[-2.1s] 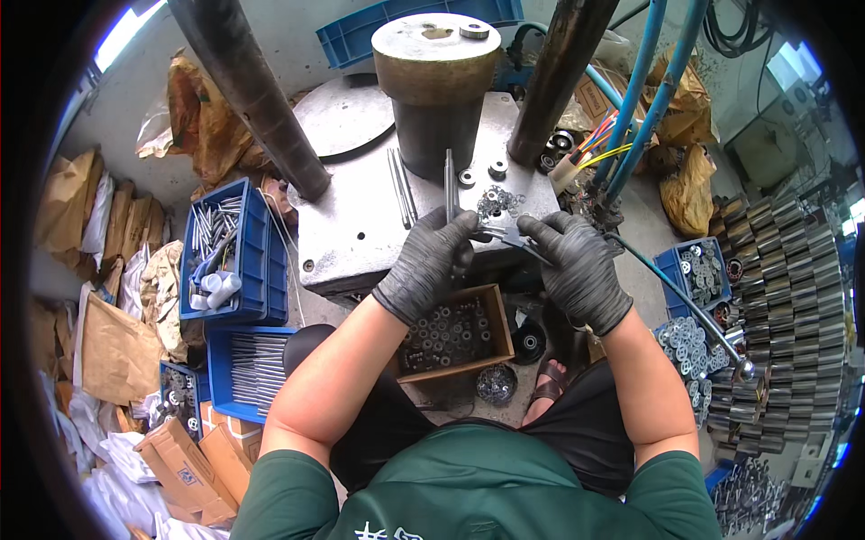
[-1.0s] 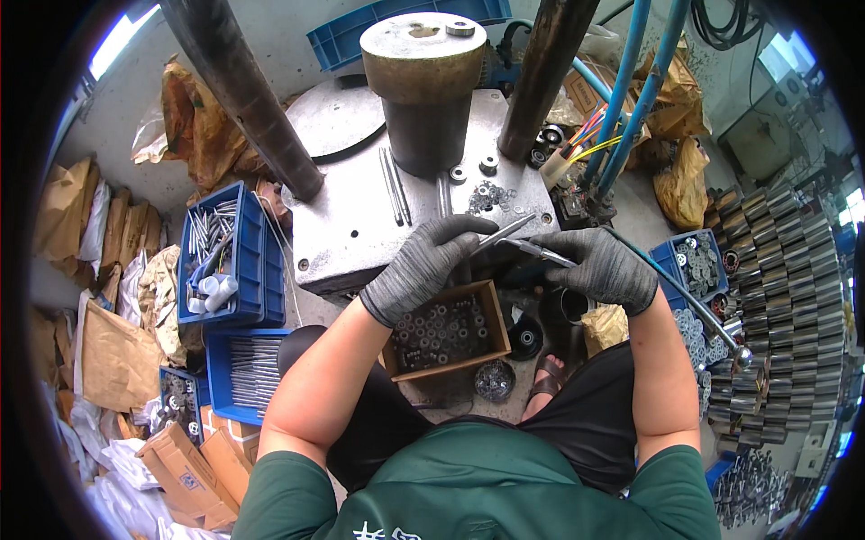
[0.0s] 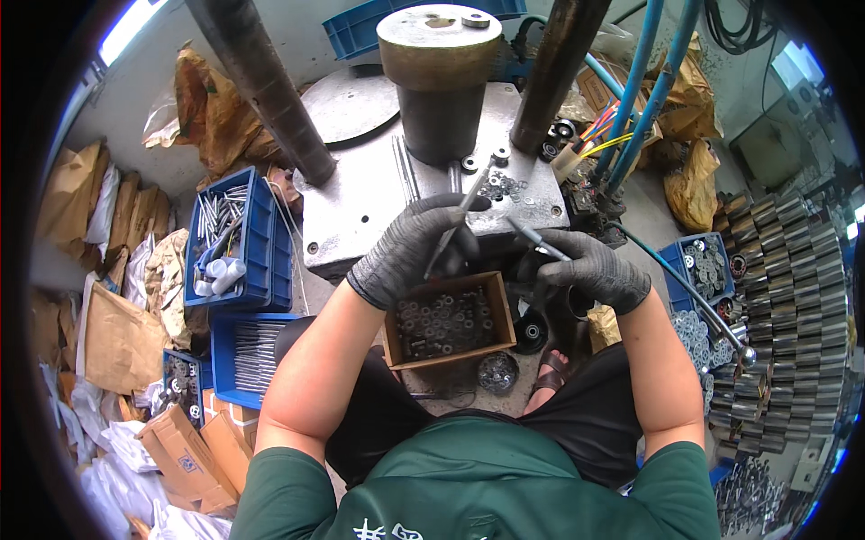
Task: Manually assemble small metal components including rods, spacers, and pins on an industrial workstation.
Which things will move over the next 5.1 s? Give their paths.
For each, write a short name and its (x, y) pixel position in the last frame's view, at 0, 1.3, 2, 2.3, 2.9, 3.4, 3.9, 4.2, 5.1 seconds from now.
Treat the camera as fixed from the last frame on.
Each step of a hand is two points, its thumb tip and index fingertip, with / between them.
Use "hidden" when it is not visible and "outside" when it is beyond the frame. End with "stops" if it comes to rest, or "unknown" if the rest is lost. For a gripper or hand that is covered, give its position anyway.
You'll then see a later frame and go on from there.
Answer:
steel shaft rod: (457, 220) (324, 193) stops
steel shaft rod: (401, 174) (401, 174) (380, 175) (371, 177) (497, 207) (493, 196) (458, 178) (441, 177) (431, 181)
metal circlip pliers: (541, 242) (534, 230) (568, 195) (580, 192) (554, 207) (548, 211) (538, 192) (554, 183) (509, 216)
left hand: (458, 207)/(483, 209) (389, 187)/(381, 164) (391, 188)/(377, 165) (370, 180)/(357, 159) (503, 234)/(505, 224) (509, 225)/(506, 222) (482, 207)/(480, 202) (467, 196)/(473, 199) (466, 201)/(460, 199)
right hand: (545, 279)/(519, 246) (545, 239)/(540, 220) (549, 205)/(555, 193) (552, 205)/(558, 184) (526, 237)/(532, 198) (527, 228)/(516, 197) (537, 203)/(539, 187) (540, 211)/(547, 173) (543, 235)/(517, 201)

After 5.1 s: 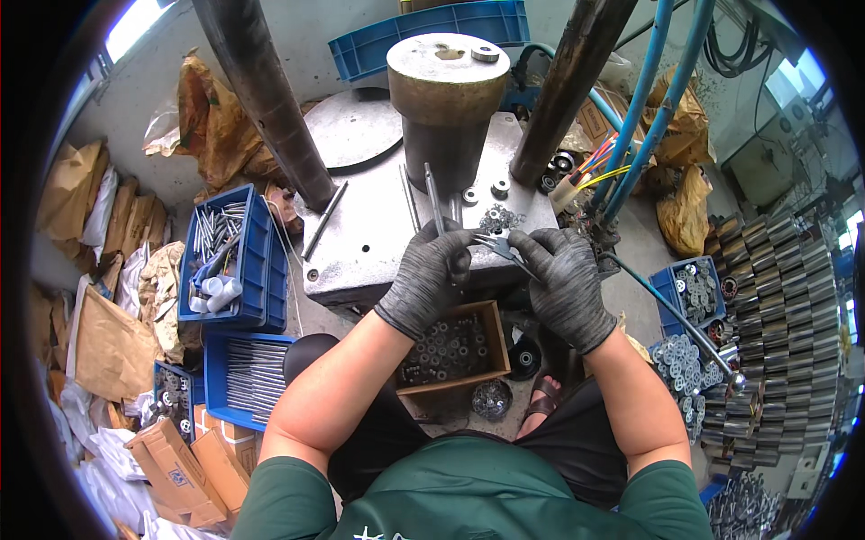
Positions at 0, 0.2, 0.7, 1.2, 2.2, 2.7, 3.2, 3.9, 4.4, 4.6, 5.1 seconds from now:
steel shaft rod: (438, 219) (455, 212) (495, 223) (507, 249) (475, 223) (450, 199) (452, 204) (454, 222) (473, 225) (499, 238) (451, 217)
metal circlip pliers: (510, 251) (534, 252) (572, 243) (537, 276) (527, 274) (534, 262) (528, 264) (536, 260) (558, 234) (548, 240) (525, 253)
left hand: (468, 235)/(462, 233) (469, 229)/(475, 221) (474, 241)/(479, 224) (478, 252)/(494, 243) (443, 232)/(481, 214) (446, 217)/(457, 190) (445, 227)/(473, 209) (457, 237)/(474, 226) (488, 254)/(489, 239) (507, 264)/(504, 254) (479, 238)/(480, 239)
right hand: (542, 270)/(518, 237) (546, 266)/(535, 236) (564, 259)/(563, 227) (542, 297)/(531, 266) (525, 302)/(517, 270) (542, 269)/(535, 248) (538, 267)/(535, 253) (535, 262)/(541, 249) (531, 255)/(537, 247) (524, 262)/(525, 249) (528, 285)/(526, 229)

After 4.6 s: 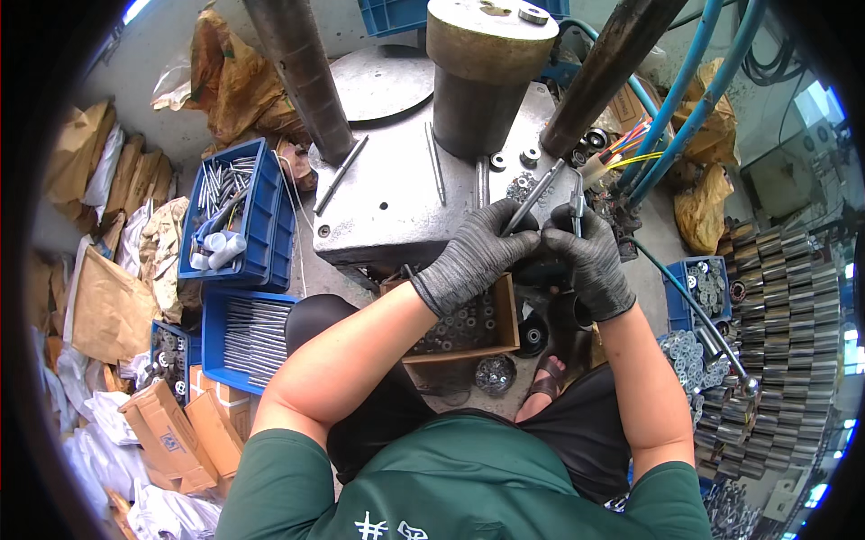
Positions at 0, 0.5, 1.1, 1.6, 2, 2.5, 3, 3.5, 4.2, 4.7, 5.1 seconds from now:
steel shaft rod: (526, 207) (490, 181) (487, 180) (527, 183) (555, 210) (561, 251) (566, 258) (573, 254) (384, 167) (376, 168) (376, 168)
steel shaft rod: (435, 163) (435, 163) (435, 163) (435, 163) (435, 163) (435, 163) (435, 163) (435, 163) (435, 163) (435, 163) (414, 162)
metal circlip pliers: (577, 215) (553, 225) (539, 229) (577, 224) (593, 225) (573, 258) (569, 267) (561, 265) (618, 220) (565, 201) (559, 219)
left hand: (533, 234)/(530, 225) (507, 205)/(507, 206) (494, 199)/(489, 198) (495, 194)/(507, 186) (505, 220)/(515, 197) (518, 242)/(531, 232) (522, 238)/(535, 242) (510, 218)/(528, 227) (371, 181)/(377, 168) (429, 188)/(437, 162) (423, 184)/(408, 155)
right hand: (550, 234)/(552, 222) (553, 259)/(555, 200) (568, 253)/(552, 213) (573, 243)/(571, 208) (589, 249)/(588, 216) (586, 286)/(571, 249) (579, 294)/(565, 254) (569, 302)/(546, 261) (598, 236)/(599, 214) (563, 212)/(564, 198) (566, 225)/(567, 212)

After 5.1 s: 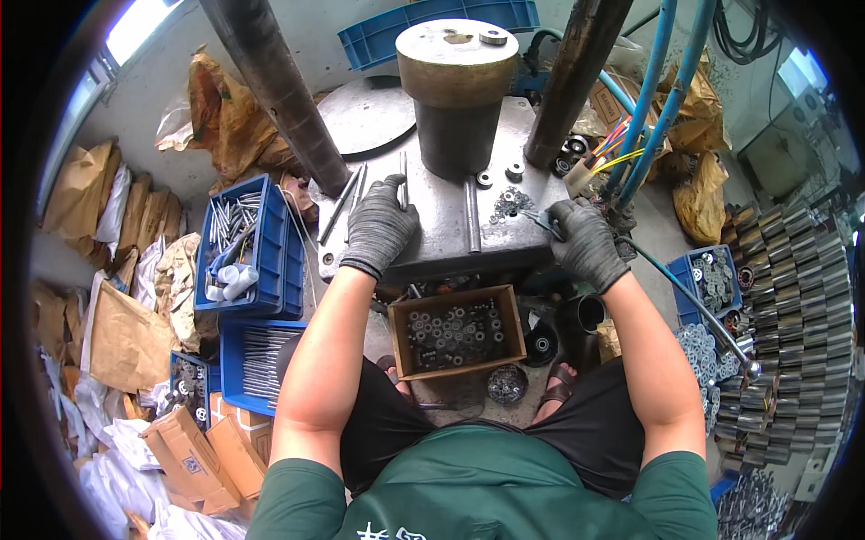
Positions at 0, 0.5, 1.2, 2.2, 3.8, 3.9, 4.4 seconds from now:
steel shaft rod: (404, 188) (395, 186) (385, 174) (509, 233) (506, 216) (506, 219) (509, 236)
metal circlip pliers: (549, 227) (553, 245) (594, 210) (566, 234) (582, 231) (581, 230) (571, 252)
left hand: (415, 208)/(399, 181) (392, 200)/(382, 181) (394, 174)/(386, 164) (526, 247)/(524, 250) (487, 229)/(490, 221) (488, 230)/(491, 221) (489, 230)/(497, 229)
right hand: (556, 232)/(556, 219) (559, 248)/(559, 239) (565, 221)/(574, 211) (540, 253)/(545, 214) (581, 250)/(577, 216) (581, 252)/(576, 218) (577, 283)/(559, 246)

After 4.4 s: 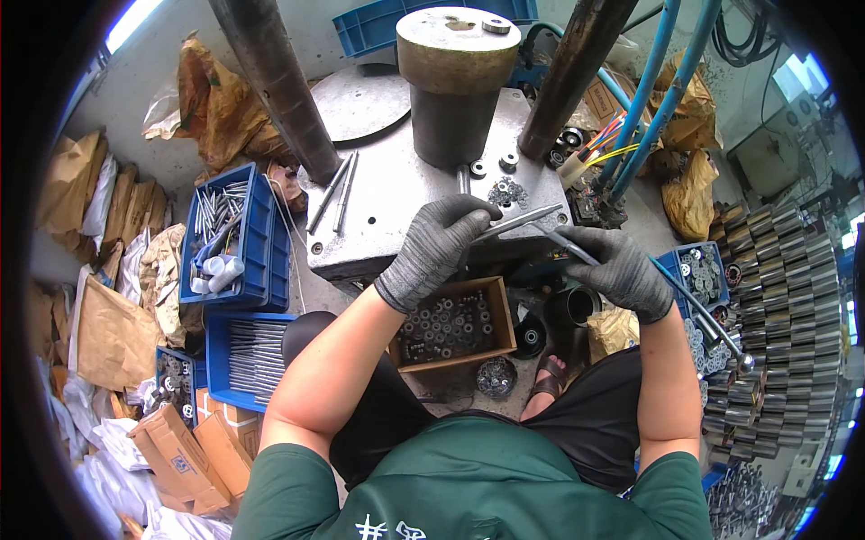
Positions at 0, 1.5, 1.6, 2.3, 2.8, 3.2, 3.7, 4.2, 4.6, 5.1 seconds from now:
steel shaft rod: (508, 225) (478, 176) (484, 181) (471, 180) (473, 185) (507, 214) (455, 188) (461, 190) (474, 186) (502, 210)
metal circlip pliers: (568, 244) (578, 228) (568, 237) (539, 232) (570, 207) (566, 214) (529, 236) (527, 236) (546, 232) (575, 231)
left hand: (486, 220)/(493, 220) (466, 196)/(486, 177) (467, 198)/(484, 183) (454, 194)/(479, 177) (485, 218)/(492, 198) (523, 236)/(520, 235) (477, 201)/(479, 206) (482, 206)/(479, 211) (485, 207)/(490, 199) (482, 223)/(495, 201)
right hand: (573, 275)/(556, 238) (569, 245)/(570, 225) (566, 245)/(567, 224) (548, 237)/(545, 224) (547, 227)/(552, 214) (538, 235)/(541, 216) (545, 261)/(535, 216) (550, 251)/(535, 221) (558, 244)/(547, 214) (573, 253)/(569, 217)

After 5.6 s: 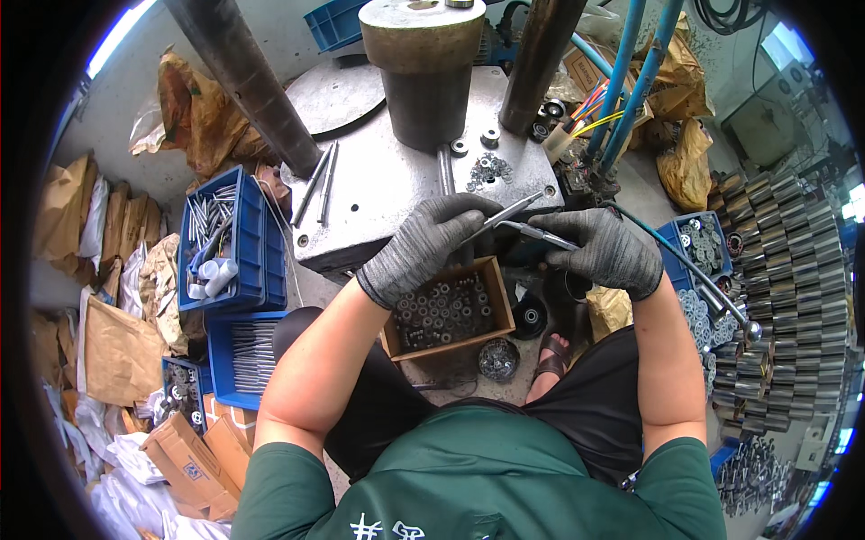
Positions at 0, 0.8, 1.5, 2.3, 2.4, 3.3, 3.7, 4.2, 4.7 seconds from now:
steel shaft rod: (312, 185) (312, 185) (312, 185) (312, 185) (312, 185) (311, 186) (274, 227) (252, 371) hidden
steel shaft rod: (328, 182) (328, 182) (328, 182) (328, 182) (328, 182) (319, 185) (278, 225) (256, 367) hidden
steel shaft rod: (497, 219) (482, 225) (419, 204) (382, 210) (375, 210) (328, 180) (288, 221) (263, 360) hidden
metal circlip pliers: (541, 235) (532, 243) (553, 183) (534, 170) (534, 164) (540, 174) (526, 181) stops
left hand: (483, 221)/(496, 212) (475, 206)/(508, 222) (410, 183)/(440, 177) (391, 202)/(396, 187) (386, 205)/(385, 187) (321, 195)/(312, 181) (297, 238)/(295, 244) (263, 357)/(268, 347) (271, 358)/(271, 360)
right hand: (557, 261)/(532, 226) (541, 277)/(521, 247) (544, 204)/(549, 169) (536, 184)/(548, 148) (532, 183)/(545, 146) (565, 178)/(557, 153) (587, 197)/(582, 177) (620, 243)/(612, 235) (635, 256)/(630, 244)

